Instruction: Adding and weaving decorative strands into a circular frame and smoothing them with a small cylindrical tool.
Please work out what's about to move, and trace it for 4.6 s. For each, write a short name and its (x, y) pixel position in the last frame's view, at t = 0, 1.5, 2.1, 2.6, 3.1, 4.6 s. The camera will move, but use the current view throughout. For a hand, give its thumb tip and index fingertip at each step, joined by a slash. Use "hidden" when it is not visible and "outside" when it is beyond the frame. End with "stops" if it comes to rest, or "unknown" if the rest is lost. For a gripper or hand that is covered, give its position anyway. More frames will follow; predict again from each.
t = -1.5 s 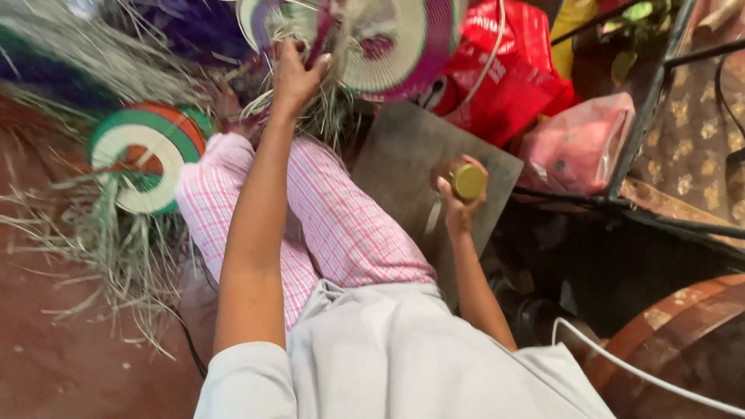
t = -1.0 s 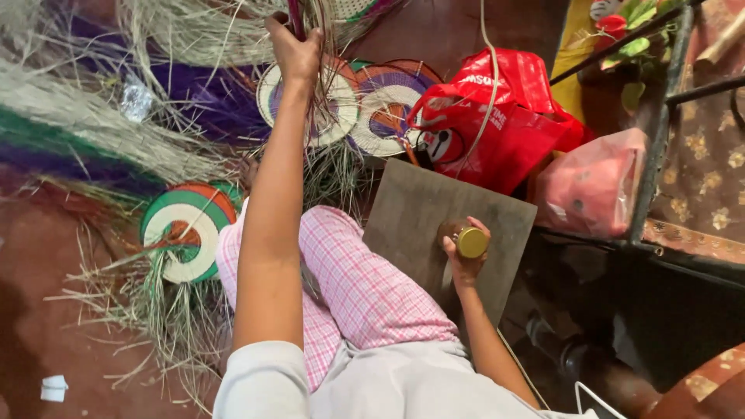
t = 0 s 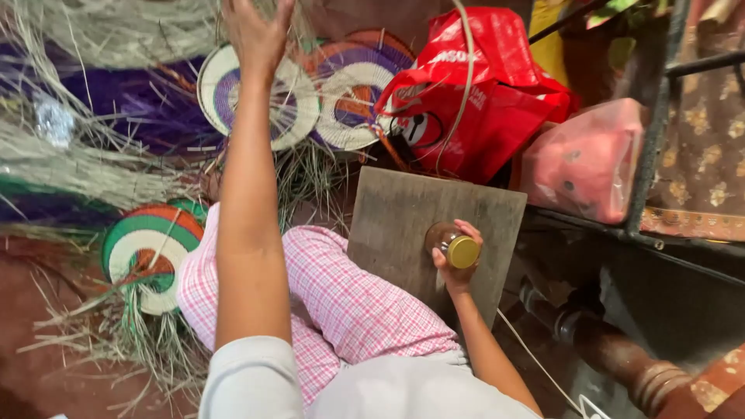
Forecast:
glass jar with gold lid: (455, 248) (451, 251) (466, 258) (463, 287) (387, 344) (386, 366)
woven fan with purple ring and orange edge: (258, 97) (265, 93) (236, 101) (244, 292) (288, 348) (287, 369)
right hand: (432, 248)/(462, 229) (431, 253)/(464, 232) (446, 256)/(474, 238) (469, 291)/(455, 267) (386, 364)/(367, 321) (383, 381)/(374, 343)

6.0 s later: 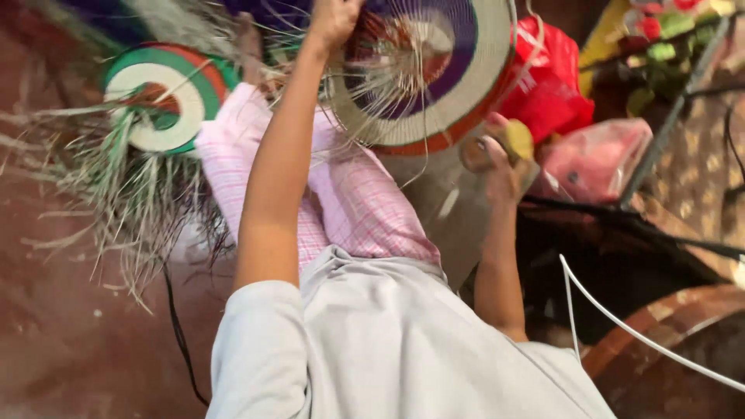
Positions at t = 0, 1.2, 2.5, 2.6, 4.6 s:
glass jar with gold lid: (498, 147) (473, 153) (444, 159) (439, 142) (464, 106)
woven fan with purple ring and orange edge: (417, 56) (422, 98) (399, 107) (397, 112) (400, 100)
left hand: (361, 6)/outside (321, 103)/(307, 104) (413, 203)/(415, 185) (410, 205)/(411, 191) (408, 192)/(419, 177)
right hand: (487, 138)/(503, 122) (487, 148)/(471, 139) (421, 163)/(445, 144) (418, 146)/(441, 127) (451, 104)/(476, 98)

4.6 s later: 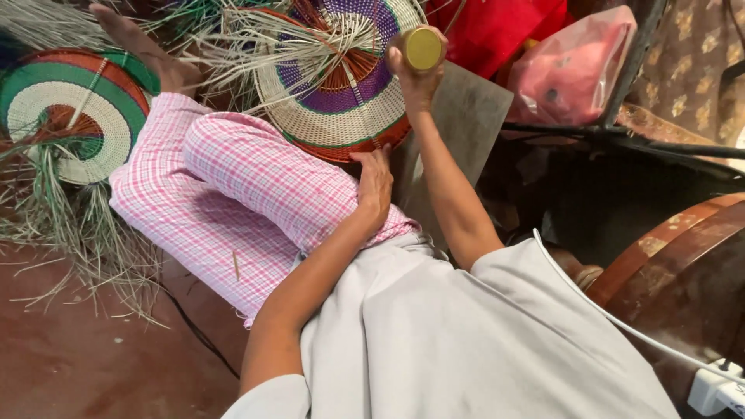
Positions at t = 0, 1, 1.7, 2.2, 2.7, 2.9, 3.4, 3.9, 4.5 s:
glass jar with gold lid: (418, 50) (426, 61) (407, 105) (403, 113) (396, 129) (391, 80) (424, 58) (413, 64) (413, 69)
left hand: (380, 168)/(387, 145) (381, 171)/(387, 151) (377, 174)/(377, 158) (377, 171)/(372, 154) (378, 171)/(368, 161) (378, 169)/(369, 163) (377, 166)/(374, 156) (376, 165)/(377, 147) (370, 172)/(368, 157)
right hand: (402, 51)/(430, 36) (400, 68)/(431, 52) (409, 100)/(420, 81) (379, 115)/(408, 94) (371, 129)/(396, 102) (371, 96)/(397, 74) (401, 61)/(441, 48) (392, 65)/(424, 50) (388, 68)/(423, 52)

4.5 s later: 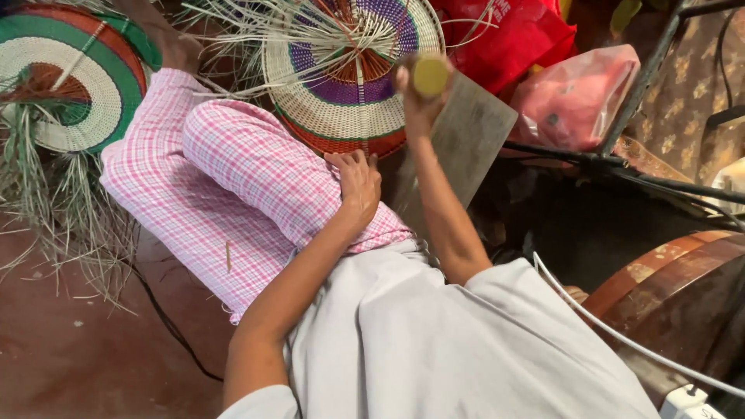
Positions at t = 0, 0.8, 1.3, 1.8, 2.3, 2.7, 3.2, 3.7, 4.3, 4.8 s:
glass jar with gold lid: (425, 77) (417, 126) (433, 78) (453, 91) (463, 128) (494, 118) (612, 154) (467, 105) (434, 112) (426, 142)
woven fan with purple ring and orange edge: (353, 61) (354, 64) (362, 54) (330, 29) outside outside outside (384, 46) (390, 45) (363, 81)
left hand: (370, 173)/(370, 158) (383, 160)/(391, 149) (363, 116)/(347, 88) (244, 52)/(237, 45) outside outside outside (319, 85)/(318, 73) (399, 165)/(403, 151) (374, 172)/(394, 168)
right hand: (401, 73)/(436, 62) (395, 120)/(429, 101) (409, 72)/(443, 56) (435, 86)/(465, 78) (452, 119)/(472, 112) (486, 108)/(509, 101) (618, 180)/(695, 137) (458, 90)/(478, 84) (409, 119)/(447, 97) (402, 143)/(442, 116)

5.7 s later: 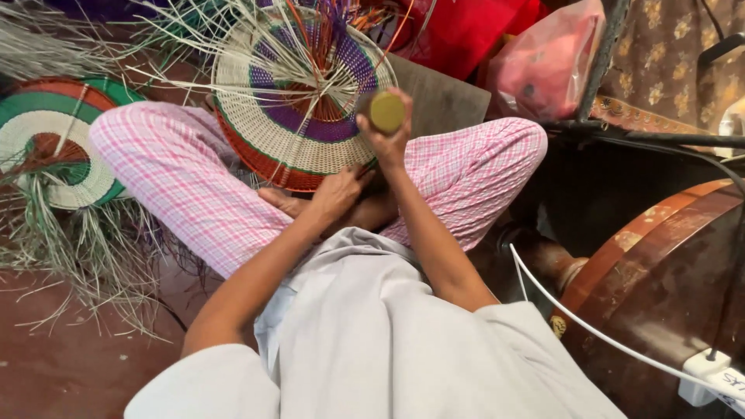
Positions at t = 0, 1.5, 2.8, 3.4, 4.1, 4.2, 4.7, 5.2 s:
glass jar with gold lid: (382, 112) (388, 80) (388, 74) (399, 97) (385, 58) (396, 81) (400, 109) (385, 120)
left hand: (357, 184)/(371, 177) (365, 171)/(375, 155) (351, 57)/(362, 26) (354, 53)/(363, 26) (354, 54)/(362, 26) (353, 52)/(360, 25) (352, 48)/(357, 24) (329, 36)/outside
right hand: (358, 122)/(390, 95) (364, 92)/(396, 66) (365, 90)/(393, 55) (375, 103)/(400, 68) (361, 75)/(388, 38) (369, 91)/(394, 55) (376, 112)/(403, 80) (364, 128)/(389, 96)

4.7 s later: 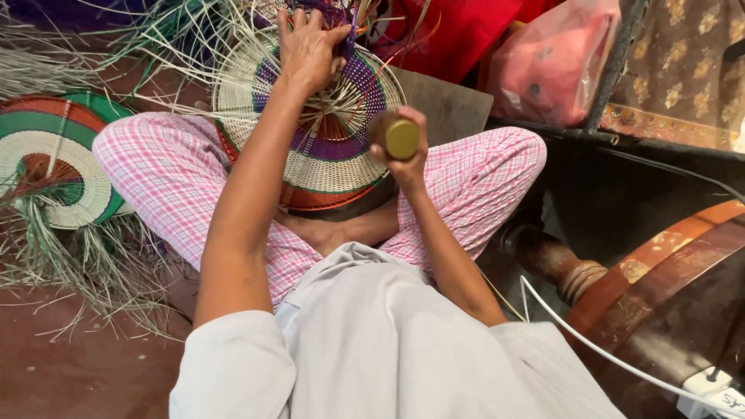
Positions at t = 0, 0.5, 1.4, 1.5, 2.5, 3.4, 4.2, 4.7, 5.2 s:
glass jar with gold lid: (397, 136) (381, 148) (393, 90) (380, 138) (397, 88) (348, 133) (352, 128) (349, 134) (383, 120)
woven fan with purple ring and orange edge: (309, 115) (305, 114) (302, 92) (301, 94) (308, 85) stops
left hand: (344, 58)/(348, 31) (317, 49)/(302, 6) (352, 180)/(365, 172) (353, 184)/(365, 176) (358, 205)/(369, 185) (358, 214)/(363, 200) (359, 212)/(362, 205) (356, 211)/(361, 203) (348, 213)/(352, 194)
right hand: (371, 140)/(399, 105) (359, 157)/(384, 121) (363, 102)/(400, 72) (353, 146)/(387, 114) (367, 102)/(401, 74) (325, 153)/(350, 114) (327, 148)/(353, 107) (326, 150)/(352, 110) (354, 133)/(389, 103)

